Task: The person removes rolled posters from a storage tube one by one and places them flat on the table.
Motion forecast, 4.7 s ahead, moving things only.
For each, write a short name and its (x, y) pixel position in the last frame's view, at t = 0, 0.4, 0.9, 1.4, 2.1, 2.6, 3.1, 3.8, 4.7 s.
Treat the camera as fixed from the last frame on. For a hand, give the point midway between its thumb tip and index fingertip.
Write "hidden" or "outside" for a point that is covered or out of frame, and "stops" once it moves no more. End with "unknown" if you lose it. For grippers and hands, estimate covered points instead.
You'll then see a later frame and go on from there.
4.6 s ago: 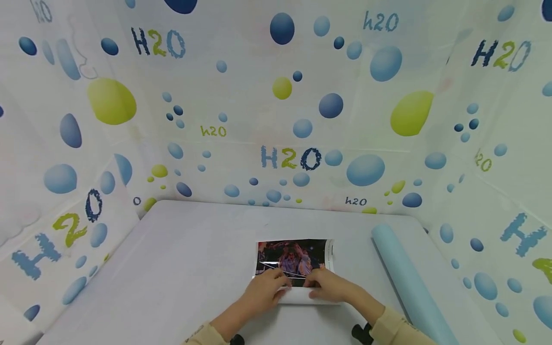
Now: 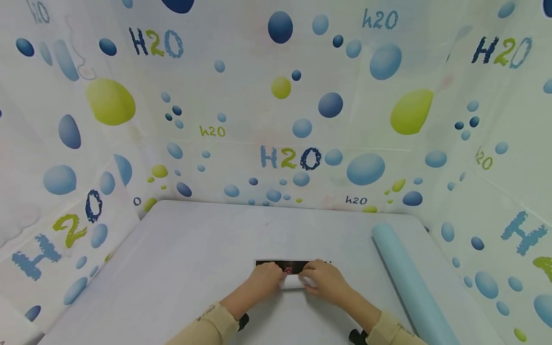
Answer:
photo poster with white back: (292, 276) (291, 274) (291, 270) (292, 266) (291, 265) (290, 264) (283, 258) (232, 241) (242, 239)
light blue storage tube: (411, 285) (411, 285) (411, 285) (411, 285) (411, 285) (411, 284) (407, 275) (389, 250) (372, 244)
left hand: (273, 282) (275, 273) (282, 273) (281, 267) (280, 265) (279, 265) (270, 258) (220, 243) (234, 241)
right hand: (296, 282) (295, 275) (293, 265) (310, 257) (387, 264) (401, 274) (389, 268) (356, 244) (339, 243)

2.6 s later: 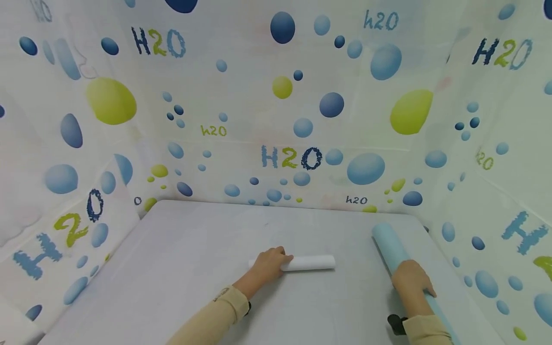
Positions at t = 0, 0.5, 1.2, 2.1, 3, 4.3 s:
photo poster with white back: (292, 264) (284, 258) (233, 241) (244, 239) (275, 242) (275, 247)
light blue storage tube: (412, 284) (409, 274) (391, 249) (374, 243) (363, 246) (352, 248)
left hand: (281, 264) (271, 258) (222, 243) (235, 241) (251, 224) (225, 218)
right hand: (402, 274) (390, 268) (357, 244) (341, 242) (329, 246) (318, 249)

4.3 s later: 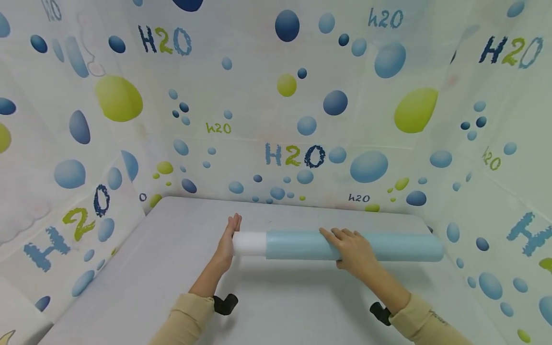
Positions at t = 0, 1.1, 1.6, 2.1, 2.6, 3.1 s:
light blue storage tube: (354, 246) (339, 249) (331, 251) (328, 253) (307, 250) (307, 255)
right hand: (321, 248) (305, 251) (298, 254) (304, 255) (338, 252) (339, 256)

